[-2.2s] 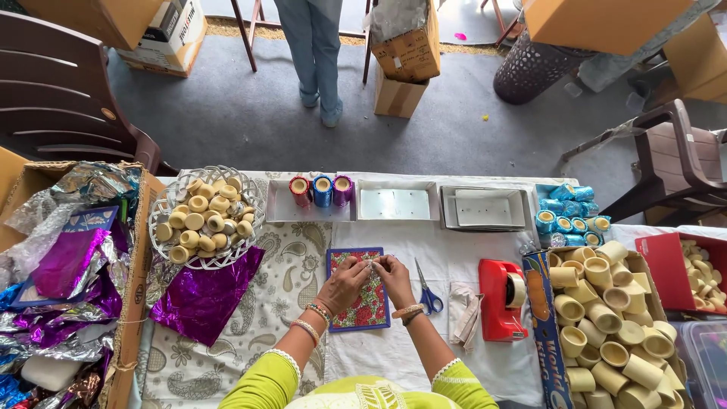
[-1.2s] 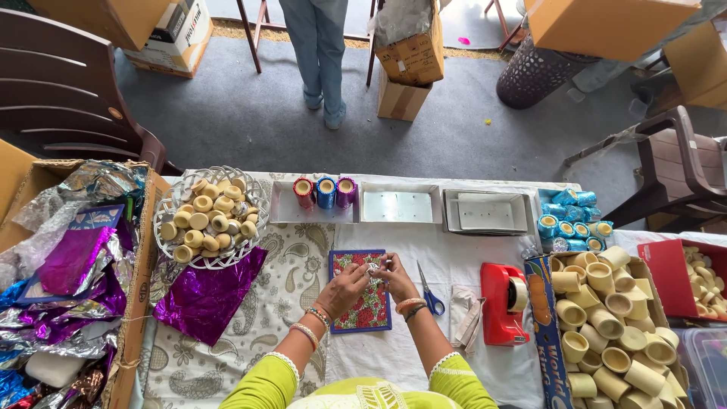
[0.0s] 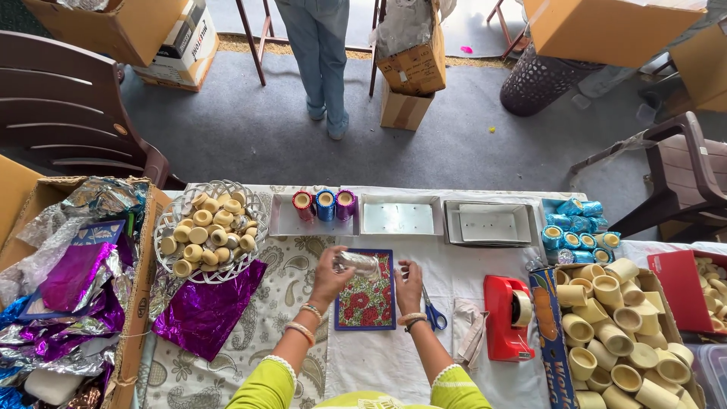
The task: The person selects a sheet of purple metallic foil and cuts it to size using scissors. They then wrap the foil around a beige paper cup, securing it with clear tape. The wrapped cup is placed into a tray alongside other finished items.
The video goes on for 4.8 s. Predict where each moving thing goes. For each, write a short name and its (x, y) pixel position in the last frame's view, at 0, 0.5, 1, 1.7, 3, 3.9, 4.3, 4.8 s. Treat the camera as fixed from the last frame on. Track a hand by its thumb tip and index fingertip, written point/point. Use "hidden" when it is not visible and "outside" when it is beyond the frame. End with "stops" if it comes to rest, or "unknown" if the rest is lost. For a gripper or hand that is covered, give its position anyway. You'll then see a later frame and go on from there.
foil-wrapped paper cup: (359, 262) (369, 266) (372, 273) (375, 272) (366, 276) (365, 276) (371, 275) (364, 273)
left hand: (354, 269)/(346, 248) (367, 287)/(363, 264) (361, 282)/(368, 263) (367, 277)/(367, 268) (355, 275)/(357, 254) (363, 267)/(361, 264) (363, 268)/(365, 265) (364, 285)/(363, 273)
right hand: (396, 271)/(402, 261) (372, 281)/(382, 256) (378, 285)/(379, 265) (371, 281)/(372, 265) (374, 286)/(372, 280) (374, 287)/(371, 281) (373, 286)/(374, 270) (372, 282)/(370, 275)

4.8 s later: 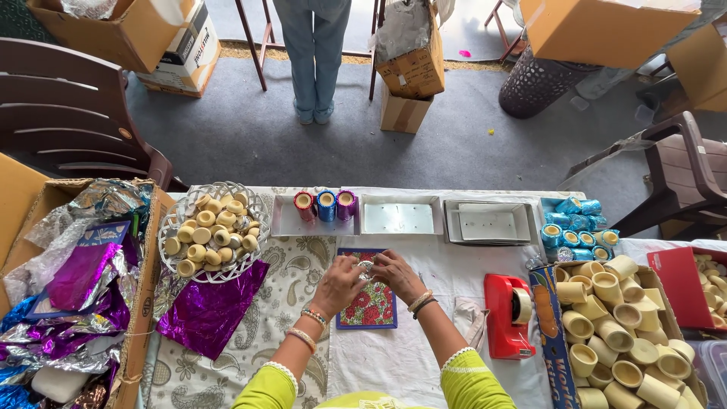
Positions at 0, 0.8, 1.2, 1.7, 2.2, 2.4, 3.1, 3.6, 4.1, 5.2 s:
left hand: (365, 282)/(363, 270) (357, 281)/(361, 272) (360, 263)/(356, 260) (358, 266)/(358, 267) (361, 266)/(358, 264) (353, 265)/(354, 257) (352, 281)/(354, 277) (351, 284)/(356, 278) (348, 292)/(354, 267) (358, 262)/(358, 256)
right hand: (373, 279)/(371, 272) (371, 281)/(369, 273) (369, 282)/(366, 275) (368, 266)/(367, 256) (368, 264)/(371, 259) (371, 265)/(379, 259) (372, 282)/(368, 274) (367, 285)/(365, 271) (361, 290)/(359, 271) (371, 287)/(366, 267)

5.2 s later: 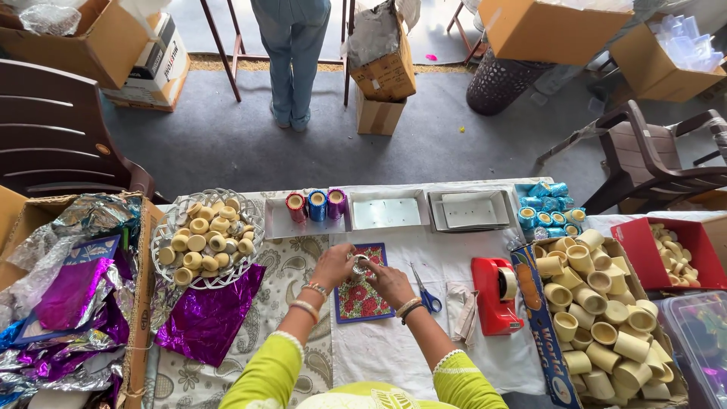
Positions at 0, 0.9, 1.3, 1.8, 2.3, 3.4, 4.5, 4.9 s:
left hand: (353, 258)/(352, 252) (350, 276)/(353, 268) (356, 263)/(355, 253) (353, 261)/(355, 261) (349, 270)/(350, 260) (349, 279)/(346, 274) (232, 231)/(235, 230) (253, 229)/(253, 226)
right hand: (367, 280)/(360, 261) (366, 274)/(365, 270) (362, 260)/(365, 250) (362, 258)/(365, 255) (372, 264)/(372, 259) (364, 278)/(363, 274) (408, 330)/(407, 323) (409, 331)/(406, 325)

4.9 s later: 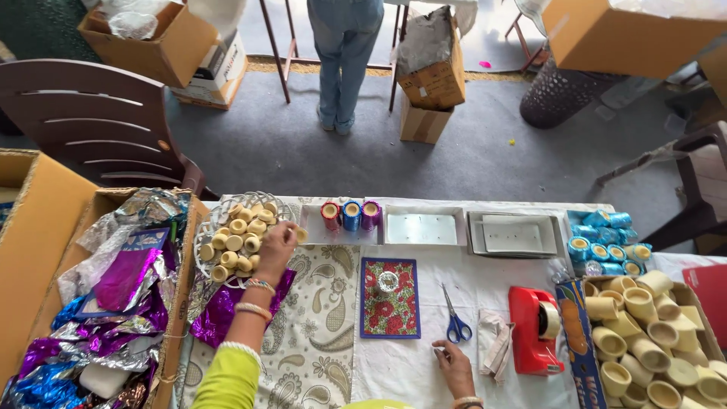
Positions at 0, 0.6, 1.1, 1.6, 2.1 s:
small round beige cap: (300, 235) (394, 280) (395, 282) (391, 282) (385, 279)
left hand: (295, 230)/(295, 228) (390, 275)/(389, 274) (389, 279)/(389, 275) (390, 279)/(388, 270) (388, 293)/(388, 259)
right hand: (437, 352)/(434, 344) (425, 336)/(422, 330) (405, 303)/(394, 284) (406, 298)/(400, 282) (415, 321)/(417, 319)

